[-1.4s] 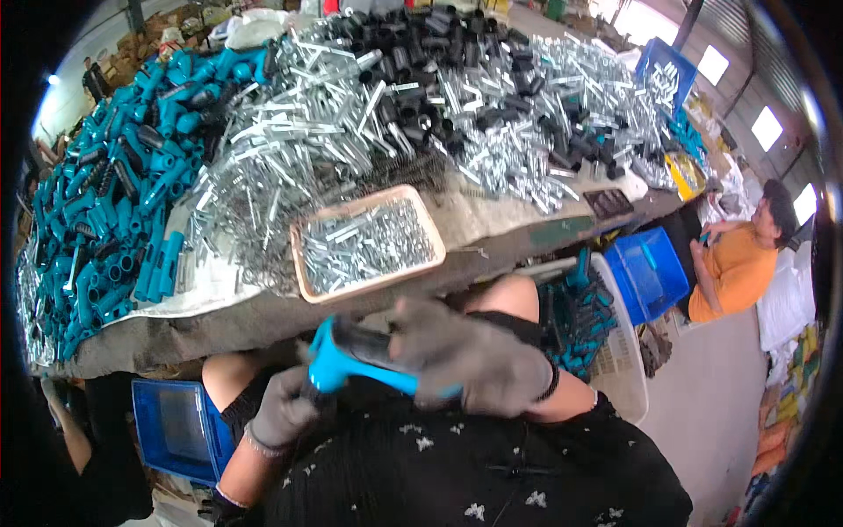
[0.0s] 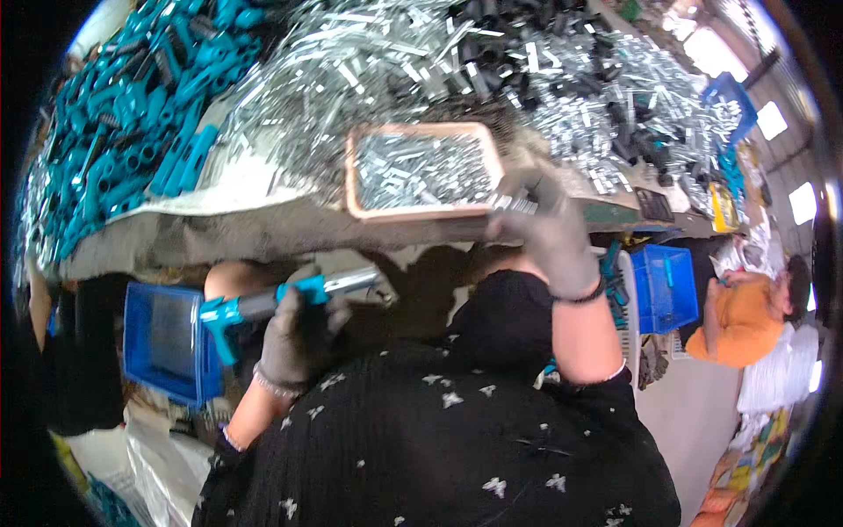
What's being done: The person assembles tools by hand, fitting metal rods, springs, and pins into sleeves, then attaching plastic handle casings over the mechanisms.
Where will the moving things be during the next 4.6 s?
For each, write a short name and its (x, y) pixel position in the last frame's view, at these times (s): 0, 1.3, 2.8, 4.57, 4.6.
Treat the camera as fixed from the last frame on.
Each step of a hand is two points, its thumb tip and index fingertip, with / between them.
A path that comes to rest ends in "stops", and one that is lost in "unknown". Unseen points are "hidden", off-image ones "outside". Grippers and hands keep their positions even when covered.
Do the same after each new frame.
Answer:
teal pistol-grip tool with metal barrel: (283, 298) (293, 333) (433, 273) (429, 294) (448, 299)
short metal nozzle tip: (515, 204) (400, 313) (380, 289) hidden hidden
left hand: (286, 286)/(313, 269) (306, 338)/(313, 305) (345, 270)/(336, 252) (402, 299)/(411, 270) (397, 308)/(407, 276)
right hand: (497, 222)/(500, 196) (404, 318)/(399, 282) (446, 265)/(451, 274) (453, 313)/(457, 291) (474, 326)/(479, 298)

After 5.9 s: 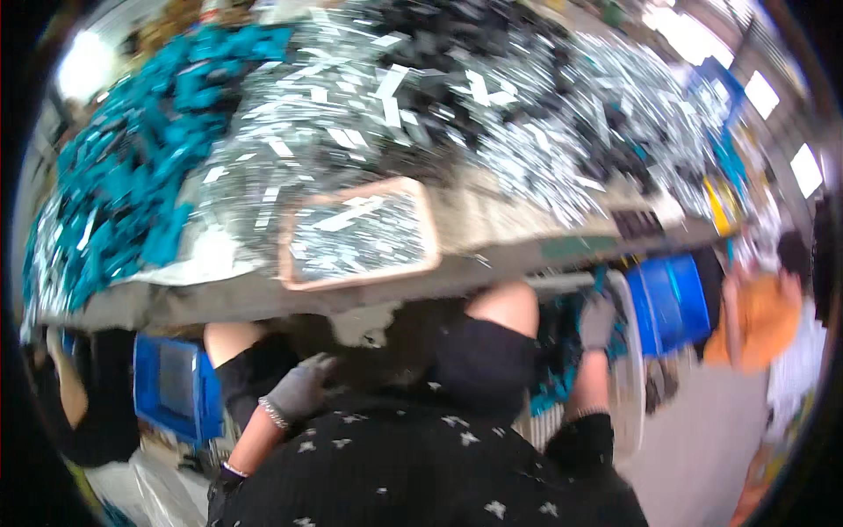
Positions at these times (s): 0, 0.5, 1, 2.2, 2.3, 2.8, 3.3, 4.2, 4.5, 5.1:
black ribbed handle grip: hidden hidden hidden hidden hidden hidden (287, 327) (351, 369) (380, 351) (566, 271)
left hand: (346, 388)/(339, 361) (215, 288)/(218, 256) (260, 317)/(253, 283) (238, 135)/(234, 125) (235, 144)/(234, 134) (232, 134)/(228, 128) (294, 347)/(284, 338) (345, 386)/(336, 350) (324, 361)/(319, 328) (308, 367)/(311, 354)
right hand: (589, 303)/(592, 291) (525, 263)/(530, 243) (475, 223)/(490, 196) (469, 232)/(469, 221) (467, 228)/(466, 218) (457, 229)/(457, 220) (454, 258)/(457, 245) (360, 384)/(353, 343) (384, 371)/(386, 330) (560, 286)/(576, 266)

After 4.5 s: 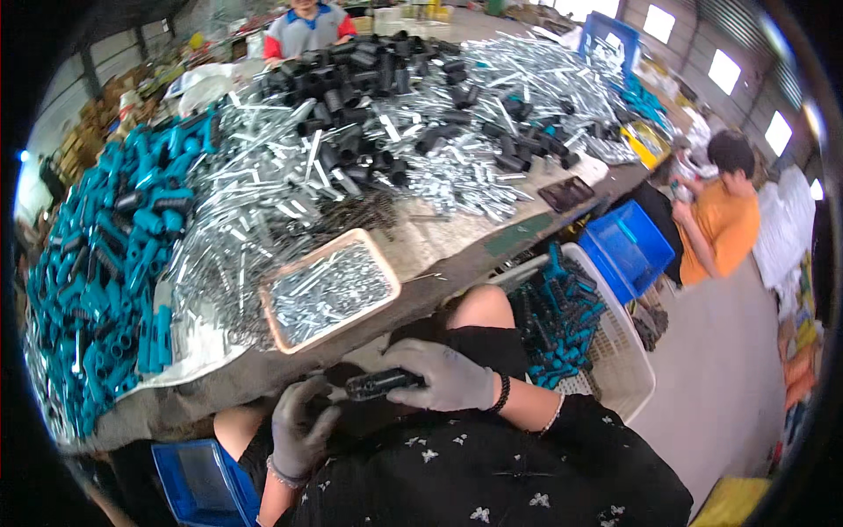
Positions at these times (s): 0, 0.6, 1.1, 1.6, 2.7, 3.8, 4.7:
black ribbed handle grip: (382, 383) (517, 264) (473, 284) (304, 449) hidden hidden hidden
left hand: (336, 409)/(322, 382) (323, 421)/(321, 408) (339, 421)/(334, 404) (305, 459)/(288, 442) (215, 443)/(203, 435) (183, 304)/(178, 306) (179, 293)/(176, 287)
right hand: (391, 399)/(380, 363) (516, 278)/(524, 256) (469, 303)/(477, 272) (326, 455)/(299, 432) (366, 414)/(355, 403) (385, 397)/(376, 386) (402, 400)/(395, 389)

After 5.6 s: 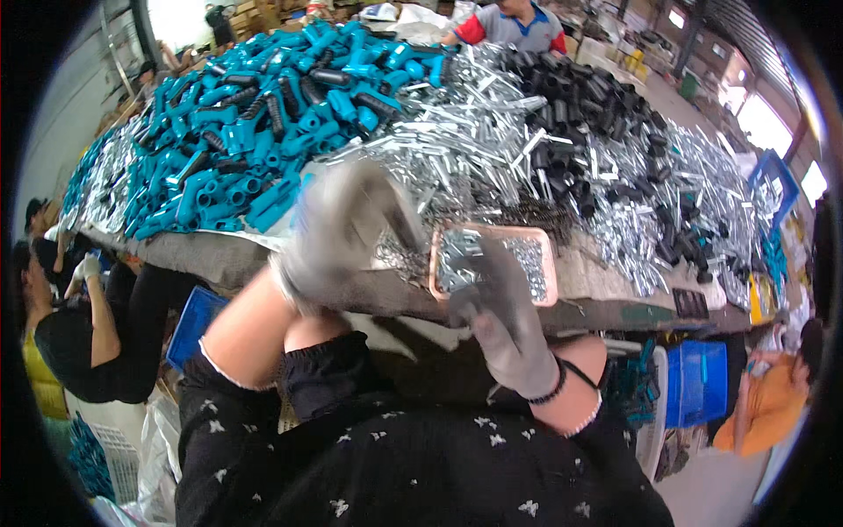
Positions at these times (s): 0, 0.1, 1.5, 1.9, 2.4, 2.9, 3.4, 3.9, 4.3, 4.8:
slotted metal sleeve: (402, 221) (462, 271) (425, 396) (413, 365) hidden hidden hidden hidden (365, 394) (427, 391)
coiled wire spring: hidden hidden hidden hidden hidden hidden hidden hidden (460, 361) (496, 377)
left hand: (384, 200)/(383, 190) (449, 277)/(458, 266) (397, 383)/(411, 385) (397, 363)/(399, 376) (360, 341)/(363, 346) (320, 405)/(328, 403) (358, 411)/(363, 411) (373, 416)/(375, 415) (355, 401)/(354, 386) (414, 396)/(414, 391)
right hand: (478, 306)/(480, 252) (436, 299)/(442, 237) (509, 310)/(509, 295) (544, 255)/(553, 250) (528, 382)/(530, 372) (489, 369)/(492, 360) (535, 393)/(538, 384) (503, 380)/(506, 372) (480, 363)/(485, 353) (509, 387)/(510, 371)

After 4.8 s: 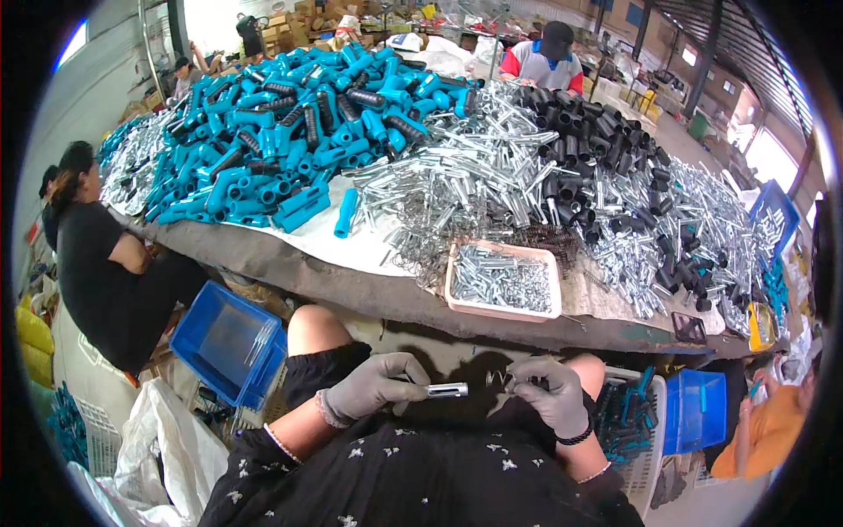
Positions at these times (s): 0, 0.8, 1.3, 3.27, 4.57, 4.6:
slotted metal sleeve: (435, 391) (407, 375) (413, 362) hidden (431, 385) (435, 389)
left hand: (423, 394)/(422, 390) (399, 381)/(395, 366) (402, 380)/(396, 371) (254, 342)/(249, 338) (447, 398)/(445, 395) (446, 396)/(445, 394)
right hand: (513, 390)/(514, 374) (550, 338)/(543, 328) (583, 289)/(577, 283) (596, 298)/(599, 294) (463, 398)/(461, 390) (465, 396)/(463, 389)

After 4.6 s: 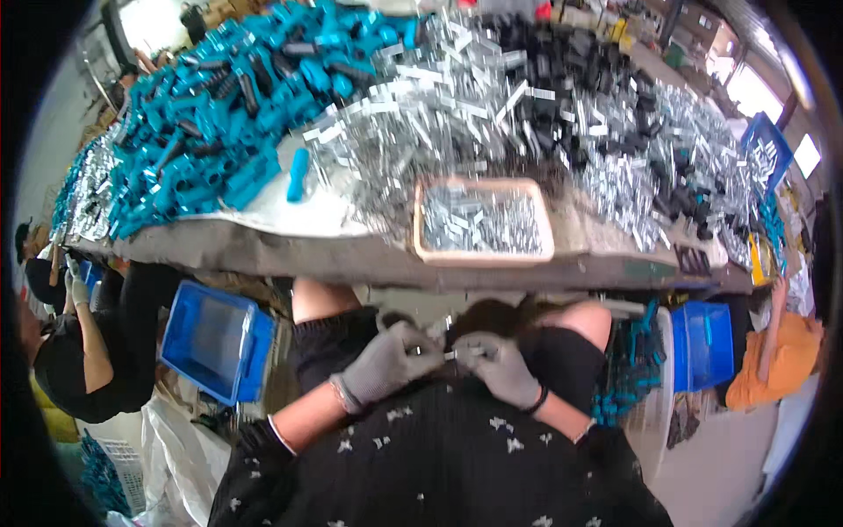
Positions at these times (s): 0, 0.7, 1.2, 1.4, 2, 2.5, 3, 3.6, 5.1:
slotted metal sleeve: (424, 353) (406, 350) (417, 350) (416, 350) (415, 345) (345, 348) (313, 333) (387, 330) (395, 366)
teal plastic tube casing: (298, 174) (298, 174) (298, 174) (298, 174) (298, 174) (298, 174) (365, 208) (517, 326) (511, 343)
metal rod with thick head: (461, 353) (483, 323) (461, 332) (446, 340) (437, 333) (367, 322) (330, 309) (409, 317) (423, 351)
left hand: (436, 360)/(436, 358) (400, 367)/(395, 352) (402, 361)/(396, 348) (403, 362)/(396, 350) (398, 360)/(392, 348) (337, 352)/(339, 349) (301, 340)/(303, 342) (372, 338)/(372, 339) (381, 362)/(384, 365)
right hand: (458, 356)/(455, 348) (484, 323)/(493, 321) (447, 338)/(455, 337) (452, 321)/(444, 334) (449, 318)/(447, 323) (299, 158)/(295, 151) (368, 211)/(364, 148) (529, 330)/(534, 318) (523, 342)/(521, 334)

